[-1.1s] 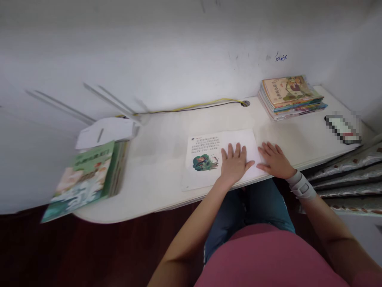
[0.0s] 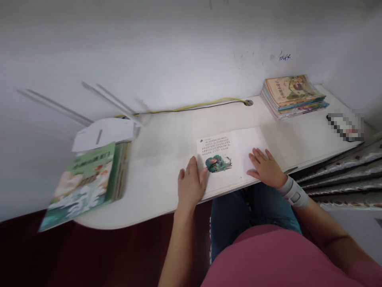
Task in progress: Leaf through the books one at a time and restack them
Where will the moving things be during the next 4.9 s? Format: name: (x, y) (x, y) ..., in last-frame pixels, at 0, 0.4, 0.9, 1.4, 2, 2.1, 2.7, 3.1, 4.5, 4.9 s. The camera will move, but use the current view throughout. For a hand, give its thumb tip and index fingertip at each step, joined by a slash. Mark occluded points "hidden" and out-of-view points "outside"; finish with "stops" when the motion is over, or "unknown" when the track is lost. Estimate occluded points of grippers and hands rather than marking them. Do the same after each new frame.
pink picture book: (233, 160) (236, 153) (241, 154) (244, 155) (244, 154) (244, 155) (245, 152) (262, 143) (267, 149) (265, 150)
clear plastic book cover: (227, 161) (229, 155) (233, 157) (236, 157) (236, 156) (236, 157) (235, 155) (252, 139) (238, 156) (238, 156)
left hand: (203, 169)/(194, 157) (204, 170)/(200, 160) (206, 169)/(203, 161) (206, 170)/(205, 161) (205, 170)/(204, 161) (206, 170)/(205, 161) (203, 163)/(199, 169) (244, 135)/(237, 139) (257, 164)/(250, 152) (257, 165)/(250, 153)
right hand: (248, 171)/(250, 155) (253, 166)/(253, 151) (259, 165)/(257, 152) (229, 179)/(227, 159) (234, 179)/(232, 160) (236, 178)/(232, 161) (271, 160)/(267, 154) (290, 135)/(271, 131) (295, 143)/(281, 138) (256, 146)/(249, 128)

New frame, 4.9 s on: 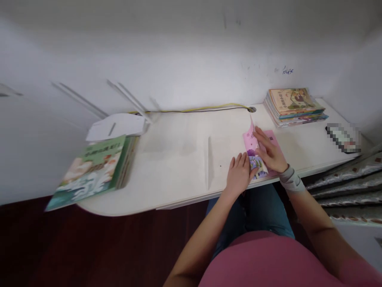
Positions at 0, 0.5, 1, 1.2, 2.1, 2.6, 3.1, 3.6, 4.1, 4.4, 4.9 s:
pink picture book: (263, 154) (262, 154) (258, 154) (260, 154) (259, 155) (258, 156) (256, 157) (255, 156) (254, 156) (252, 157) (250, 157)
clear plastic book cover: (238, 159) (230, 158) (226, 157) (227, 159) (229, 160) (229, 161) (229, 161) (232, 160) (233, 160) (231, 161) (229, 161)
left hand: (255, 169)/(250, 156) (222, 162)/(217, 152) (225, 164)/(217, 153) (226, 163)/(217, 153) (230, 147)/(223, 138) (230, 148)/(223, 138) (222, 142)/(217, 135) (211, 138)/(211, 134) (211, 138)/(213, 134) (212, 138)/(213, 134) (201, 159)/(190, 149)
right hand: (255, 149)/(250, 132) (238, 156)/(231, 148) (234, 149)/(231, 135) (238, 146)/(238, 130) (236, 146)/(238, 138) (232, 148)/(237, 141) (235, 149)/(237, 134) (235, 164)/(239, 145) (243, 152)/(245, 138) (236, 165)/(241, 144) (233, 165)/(238, 146)

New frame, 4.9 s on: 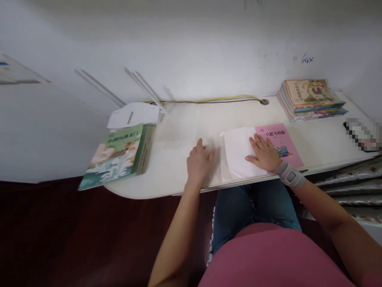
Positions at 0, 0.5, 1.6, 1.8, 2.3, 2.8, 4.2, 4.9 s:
pink picture book: (262, 150) (262, 150) (262, 152) (258, 153) (272, 143) (269, 144) (261, 144) (262, 143)
clear plastic book cover: (241, 153) (241, 154) (243, 156) (234, 159) (271, 142) (269, 144) (261, 144) (262, 143)
left hand: (214, 149)/(203, 139) (212, 165)/(206, 152) (211, 164)/(209, 158) (218, 162)/(215, 155) (252, 143)/(236, 127) (254, 145)/(243, 135) (272, 138)/(262, 130) (266, 142)/(263, 129)
right hand: (245, 157)/(250, 138) (243, 159)/(248, 141) (238, 189)/(241, 164) (250, 178)/(244, 165) (291, 149)/(287, 144) (288, 137)/(293, 133) (281, 125)/(278, 122) (257, 140)/(252, 130)

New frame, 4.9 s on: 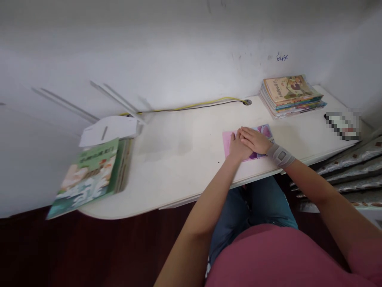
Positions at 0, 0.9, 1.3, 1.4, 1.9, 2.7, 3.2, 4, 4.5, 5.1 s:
pink picture book: (248, 143) (248, 148) (247, 147) (246, 148) (244, 146) (246, 151) (247, 152) (248, 154) (285, 82) (288, 84)
clear plastic book cover: (248, 143) (248, 145) (247, 144) (246, 144) (244, 146) (246, 151) (247, 152) (248, 154) (285, 82) (288, 84)
left hand: (252, 142)/(248, 129) (224, 139)/(217, 130) (222, 135)/(219, 126) (227, 136)/(222, 124) (226, 137)/(224, 134) (224, 138)/(220, 145) (225, 137)/(221, 140) (228, 155)/(223, 152) (267, 88)/(266, 84) (271, 84)/(265, 77)
right hand: (242, 141)/(237, 132) (254, 141)/(253, 134) (254, 140)/(254, 132) (254, 139)/(253, 132) (264, 129)/(262, 131) (262, 130)/(267, 137) (263, 131)/(266, 132) stops

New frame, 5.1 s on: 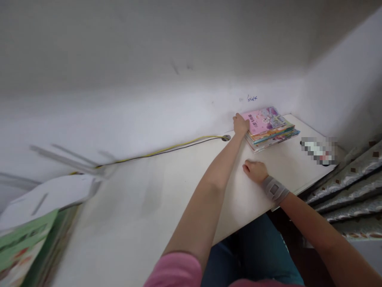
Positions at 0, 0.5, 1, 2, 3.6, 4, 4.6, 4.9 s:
green picture book: (23, 250) (23, 250) (23, 250) (23, 250) (26, 269) (147, 188) (208, 191) (199, 194)
clear plastic book cover: hidden hidden hidden (159, 174) (209, 201) (214, 193) (217, 195) (217, 195)
left hand: (247, 121)/(241, 115) (163, 187)/(153, 179) (124, 210)/(130, 210) (114, 253)/(129, 248) (44, 283)/(34, 279) (101, 242)/(115, 219) (176, 213)/(181, 201) (164, 220)/(167, 207)
right hand: (244, 168)/(247, 166) (246, 167)/(249, 168) (248, 167)/(251, 169) (231, 201)/(225, 184) (249, 199)/(246, 188) stops

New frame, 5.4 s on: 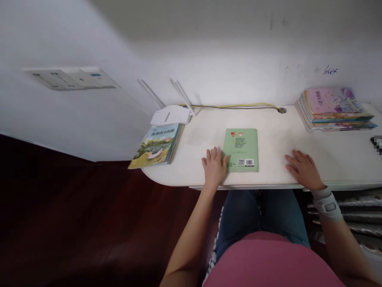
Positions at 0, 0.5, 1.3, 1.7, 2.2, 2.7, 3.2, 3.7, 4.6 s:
green picture book: (241, 150) (241, 150) (258, 148) (254, 150) (250, 151) (250, 152) (251, 151) (252, 153) (257, 153)
left hand: (225, 157)/(222, 151) (226, 154)/(224, 152) (281, 161)/(276, 144) unknown
right hand: (288, 166)/(286, 157) (288, 165)/(286, 157) (288, 166)/(287, 158) (287, 165)/(285, 158) (282, 174)/(283, 162) (280, 177)/(281, 162) (281, 176)/(282, 161) (283, 165)/(288, 150) (283, 165)/(288, 150)

